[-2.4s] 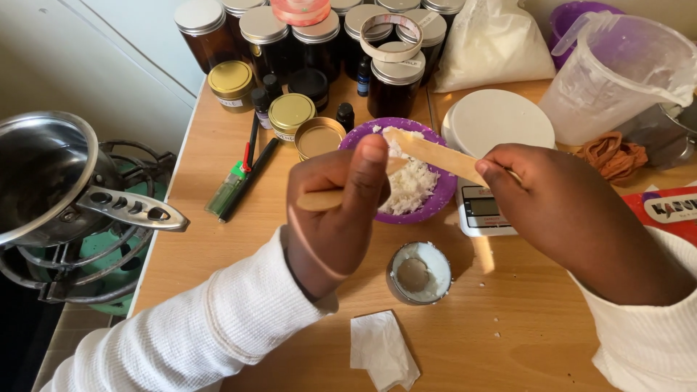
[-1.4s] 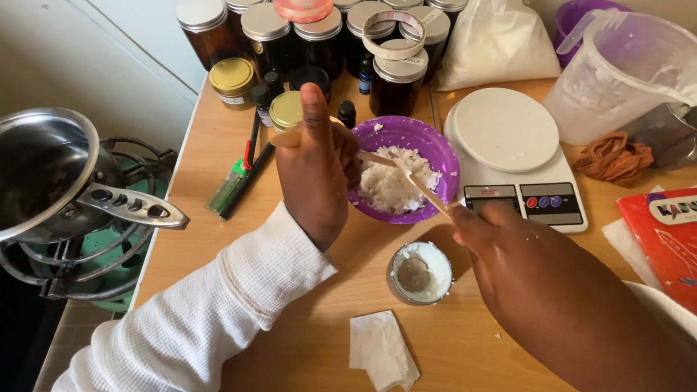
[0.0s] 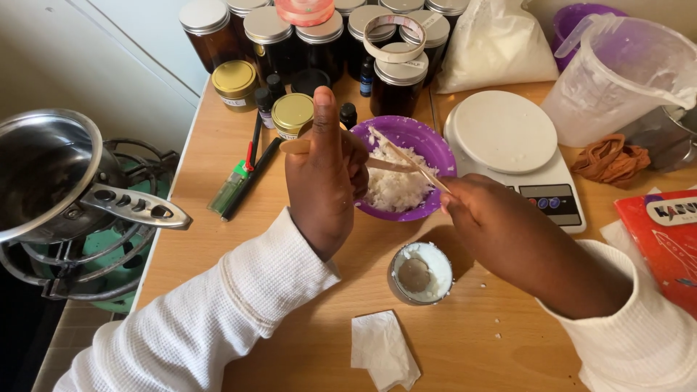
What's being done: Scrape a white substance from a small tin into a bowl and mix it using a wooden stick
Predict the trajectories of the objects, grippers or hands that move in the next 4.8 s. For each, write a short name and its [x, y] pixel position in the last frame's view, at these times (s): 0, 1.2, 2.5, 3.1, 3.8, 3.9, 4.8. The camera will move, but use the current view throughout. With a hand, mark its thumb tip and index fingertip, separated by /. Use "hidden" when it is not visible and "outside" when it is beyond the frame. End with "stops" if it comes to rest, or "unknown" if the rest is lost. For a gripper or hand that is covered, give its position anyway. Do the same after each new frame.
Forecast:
wooden stick: [351, 159] [356, 151] [338, 133] [365, 160] [352, 153] [353, 154] [347, 149]
wooden stick: [427, 174] [440, 172] [464, 153] [437, 189] [454, 154] [444, 152] [463, 186]
left hand: [317, 93]/[330, 166] [367, 125]/[343, 168] [305, 64]/[363, 134] [353, 104]/[351, 170] [326, 87]/[339, 162] [322, 86]/[340, 163] [315, 93]/[344, 164]
right hand: [442, 201]/[454, 221] [477, 197]/[442, 153] [496, 161]/[471, 148] [464, 219]/[432, 192] [485, 200]/[478, 142] [467, 201]/[471, 148] [505, 207]/[498, 221]

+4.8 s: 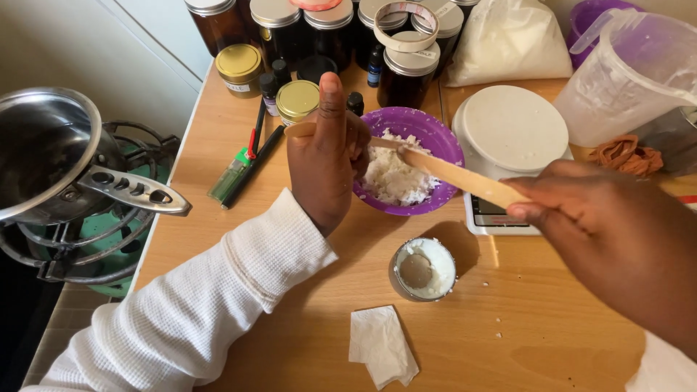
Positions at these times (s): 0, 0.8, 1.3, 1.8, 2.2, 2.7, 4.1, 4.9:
wooden stick: [357, 139] [363, 150] [380, 161] [340, 134] [331, 124] [435, 180] [529, 189] [503, 205]
wooden stick: [474, 183] [481, 164] [463, 190] [468, 159] [453, 159] hidden [452, 161] [452, 161]
left hand: [326, 79]/[353, 155] [387, 136]/[350, 182] [403, 133]/[372, 190] [379, 98]/[336, 163] [366, 86]/[324, 157] [455, 217]/[470, 132] [441, 318]/[437, 222] [440, 302]/[429, 225]
right hand: [517, 206]/[509, 220] [512, 173]/[480, 166] [481, 192]/[477, 214] [492, 163]/[511, 194] [467, 191]/[472, 143] [479, 208]/[476, 142] [629, 121]/[559, 119] [654, 186]/[554, 189]

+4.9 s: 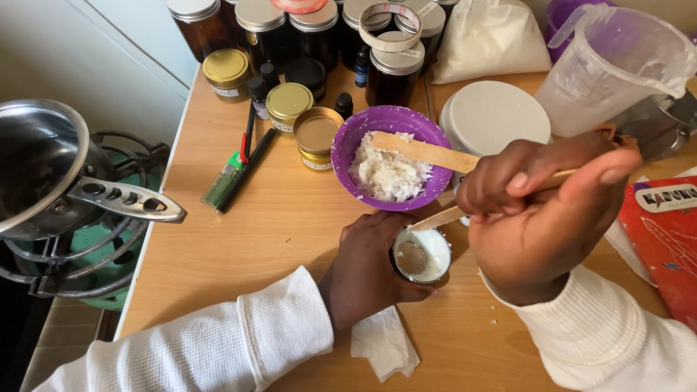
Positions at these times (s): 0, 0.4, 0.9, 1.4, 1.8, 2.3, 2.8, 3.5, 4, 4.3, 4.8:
wooden stick: [490, 198] [444, 216] [448, 211] [479, 208] [488, 209] [459, 217] [447, 215] [423, 217] [442, 203] [452, 211] [423, 218]
small tin of white substance: [420, 255] [419, 255] [424, 250] [425, 255] [422, 254] [419, 247] [418, 244] [418, 244] stops
left hand: [435, 295]/[421, 221] [432, 295]/[423, 209] [427, 287]/[422, 218] [432, 294]/[427, 225] [431, 293]/[419, 221] [432, 285]/[411, 216] [431, 283]/[423, 218] [429, 283]/[421, 218] [423, 278]/[414, 207] [426, 272]/[424, 200] [424, 277]/[421, 215]
right hand: [625, 174]/[537, 181] [527, 193]/[477, 205] [526, 134]/[482, 166] [609, 196]/[572, 212] [609, 154]/[597, 170] [595, 185]/[552, 191] [586, 188]/[532, 194] [494, 198]/[465, 209] [543, 118]/[498, 153] [568, 149]/[523, 181] [489, 204]/[466, 213]

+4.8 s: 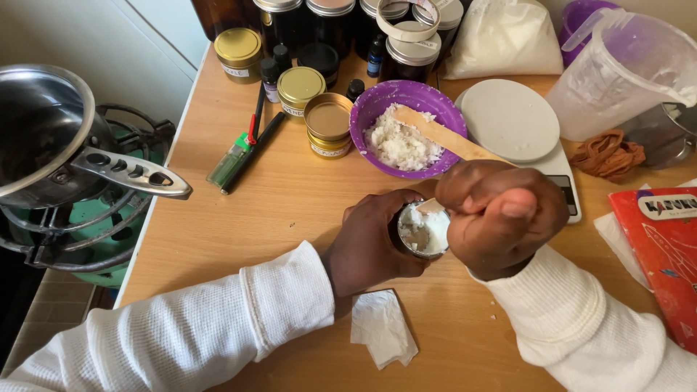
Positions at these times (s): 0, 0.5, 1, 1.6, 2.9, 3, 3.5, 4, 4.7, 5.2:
wooden stick: [438, 204] [451, 190] [466, 195] [463, 192] [466, 198] [465, 197] [463, 197] [453, 199] [440, 200] [450, 201]
left hand: [427, 268]/[428, 207] [435, 265]/[425, 196] [427, 262]/[424, 195] [435, 258]/[424, 204] [434, 255]/[426, 187] [430, 258]/[412, 182] [437, 259]/[429, 192] [428, 261]/[430, 201] [422, 261]/[422, 192] [440, 255]/[431, 190]
right hand: [509, 190]/[480, 203] [541, 109]/[497, 151] [583, 145]/[527, 171] [594, 167]/[535, 179] [590, 145]/[534, 176] [594, 155]/[532, 179] [600, 149]/[537, 175] [504, 226]/[470, 219] [503, 128]/[474, 170] [568, 137]/[514, 165]

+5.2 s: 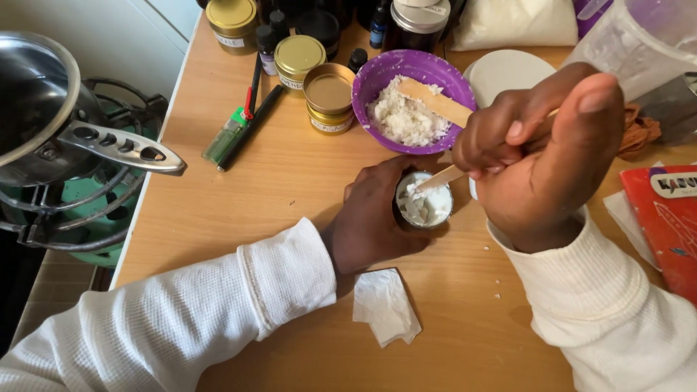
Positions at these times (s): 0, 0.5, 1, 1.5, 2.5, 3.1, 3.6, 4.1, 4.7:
wooden stick: [457, 171] [467, 165] [480, 156] [444, 165] [442, 163] [448, 160] [468, 160] [432, 170] [444, 163]
left hand: [443, 233]/[434, 165] [439, 236]/[436, 161] [433, 234]/[424, 168] [424, 240]/[423, 169] [429, 237]/[426, 176] [436, 232]/[424, 169] [435, 237]/[432, 160] [427, 239]/[427, 176] [425, 240]/[424, 168]
right hand: [597, 92]/[528, 132] [601, 111]/[540, 139] [634, 97]/[566, 120] [563, 169]/[510, 178] [532, 138]/[491, 159] [542, 82]/[490, 120] [623, 89]/[550, 121] [521, 171]/[486, 175] [526, 100]/[484, 139]

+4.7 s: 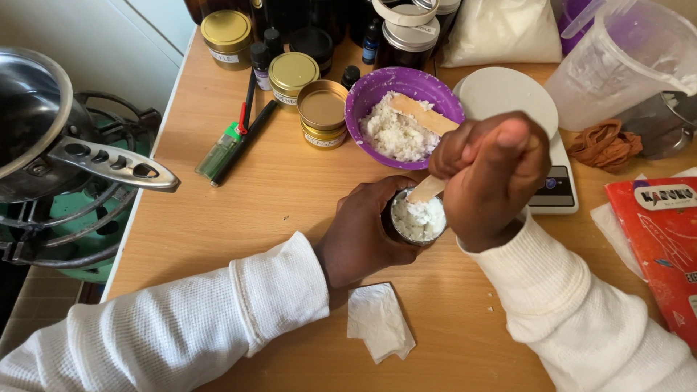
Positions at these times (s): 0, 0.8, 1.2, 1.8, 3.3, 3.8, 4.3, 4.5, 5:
wooden stick: [438, 183] [449, 185] [420, 190] [427, 186] hidden hidden [429, 193] [445, 183] [454, 166]
left hand: [420, 254]/[418, 183] [420, 255]/[417, 184] [420, 253]/[426, 200] [423, 251]/[423, 196] [422, 256]/[427, 200] [420, 256]/[429, 205] [425, 255]/[432, 201] [425, 253]/[429, 205] [428, 256]/[431, 193]
right hand: [516, 126]/[476, 160] [571, 149]/[517, 160] [499, 221]/[463, 208] [498, 167]/[461, 176] [539, 207]/[477, 205] [517, 228]/[471, 214] [494, 187]/[458, 195] [525, 147]/[477, 165] [522, 89]/[478, 125]

